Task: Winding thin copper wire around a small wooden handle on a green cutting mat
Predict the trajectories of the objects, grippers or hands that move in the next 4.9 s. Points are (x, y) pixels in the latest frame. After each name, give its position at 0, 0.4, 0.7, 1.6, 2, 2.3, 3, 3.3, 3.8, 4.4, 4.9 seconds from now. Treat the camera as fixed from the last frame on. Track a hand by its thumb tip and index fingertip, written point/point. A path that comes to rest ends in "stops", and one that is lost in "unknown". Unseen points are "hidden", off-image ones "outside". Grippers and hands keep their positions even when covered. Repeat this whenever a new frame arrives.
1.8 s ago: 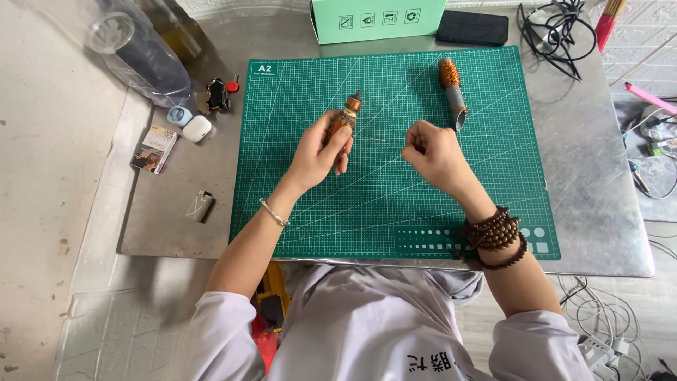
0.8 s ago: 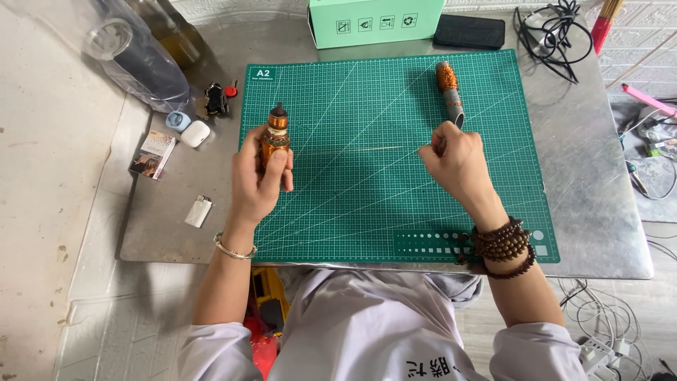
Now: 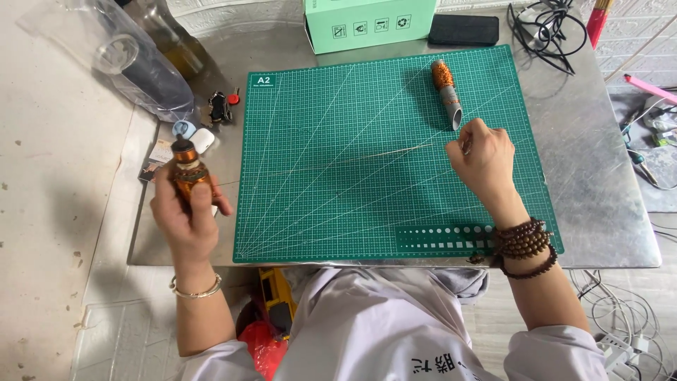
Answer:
copper-wound motor armature: (190, 175) (166, 170) (162, 167) (312, 150) (348, 137) (352, 147) (349, 146) (347, 142) (310, 125) (305, 125) (297, 122)
thin copper wire strand: (338, 164) (332, 155) (332, 152) hidden hidden hidden hidden hidden (343, 140) (346, 147) (346, 147)
left hand: (204, 182)/(199, 163) (177, 176)/(175, 157) (172, 171)/(170, 154) (318, 159)/(320, 143) (351, 142)/(358, 132) (357, 150)/(363, 139) (353, 149)/(361, 137) (347, 146)/(356, 135) (312, 127)/(322, 116) (304, 124)/(315, 112) (296, 122)/(308, 110)
right hand: (461, 146)/(464, 144) (462, 139)/(467, 137) (467, 135)/(472, 134) (394, 156)/(380, 134) (374, 166)/(366, 159) (391, 204)/(373, 140) (380, 163)/(374, 157) (375, 191)/(360, 155) (385, 169)/(374, 163) (384, 159)/(354, 179) (391, 169)/(371, 176)

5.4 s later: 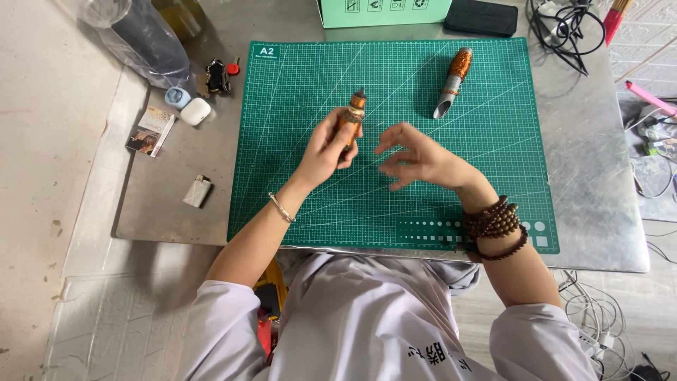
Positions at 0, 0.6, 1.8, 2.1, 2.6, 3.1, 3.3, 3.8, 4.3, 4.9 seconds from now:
copper-wound motor armature: (350, 125) (361, 129) (367, 133) (364, 133) (362, 134) (364, 133) stops
left hand: (351, 124)/(362, 115) (362, 134)/(371, 122) (360, 135)/(380, 122) (358, 142)/(378, 123) (354, 132)/(377, 122) (354, 134)/(375, 121) (354, 138)/(375, 122) (354, 129)/(377, 125) (356, 132)/(375, 124) (353, 132)/(371, 116)
right hand: (393, 174)/(380, 140) (380, 153)/(379, 138) (377, 141)/(378, 144) (375, 143)/(376, 147) (373, 143)/(374, 147) (372, 141)/(372, 146) stops

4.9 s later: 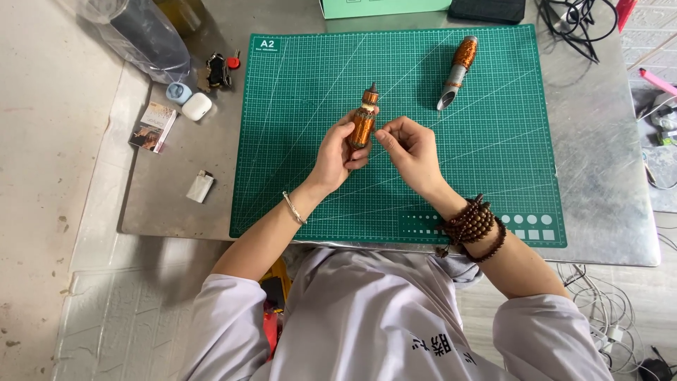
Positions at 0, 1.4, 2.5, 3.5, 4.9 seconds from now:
left hand: (355, 126)/(373, 109) (370, 129)/(381, 114) (368, 129)/(377, 112) (359, 124)/(368, 103) (364, 125)/(375, 112)

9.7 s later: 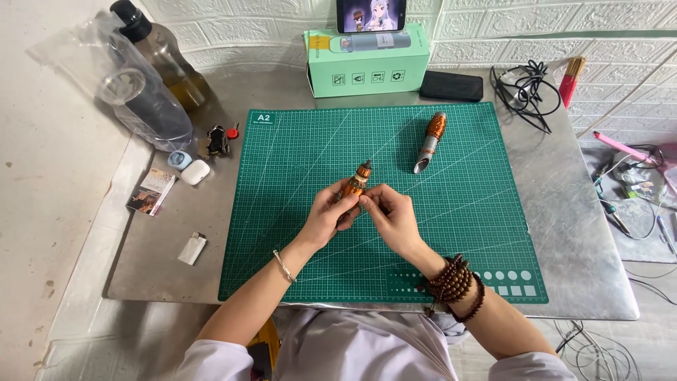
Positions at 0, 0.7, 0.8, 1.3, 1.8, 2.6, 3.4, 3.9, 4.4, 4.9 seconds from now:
left hand: (356, 198)/(365, 181) (348, 188)/(356, 171) (346, 186)/(355, 170) (339, 182)/(355, 172) (342, 185)/(359, 175) (339, 184)/(358, 174) (345, 192)/(361, 179) (345, 198)/(363, 181) stops

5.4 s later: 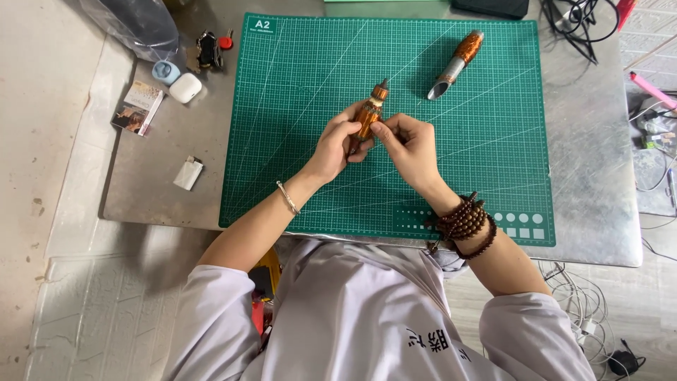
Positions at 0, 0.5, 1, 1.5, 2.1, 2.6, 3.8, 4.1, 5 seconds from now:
left hand: (361, 123)/(376, 102) (360, 125)/(373, 101) (357, 126)/(372, 103) (357, 128)/(371, 105) (356, 126)/(372, 106) (354, 119)/(373, 100) (352, 124)/(368, 107) (353, 124)/(368, 108) (358, 111)/(366, 88)
right hand: (373, 122)/(376, 137) (372, 125)/(375, 139) (373, 126)/(374, 138) (372, 127)/(375, 139) (371, 127)/(373, 138) (375, 124)/(375, 136) (374, 125)/(376, 135) (374, 125)/(376, 136) (380, 126)/(379, 122)

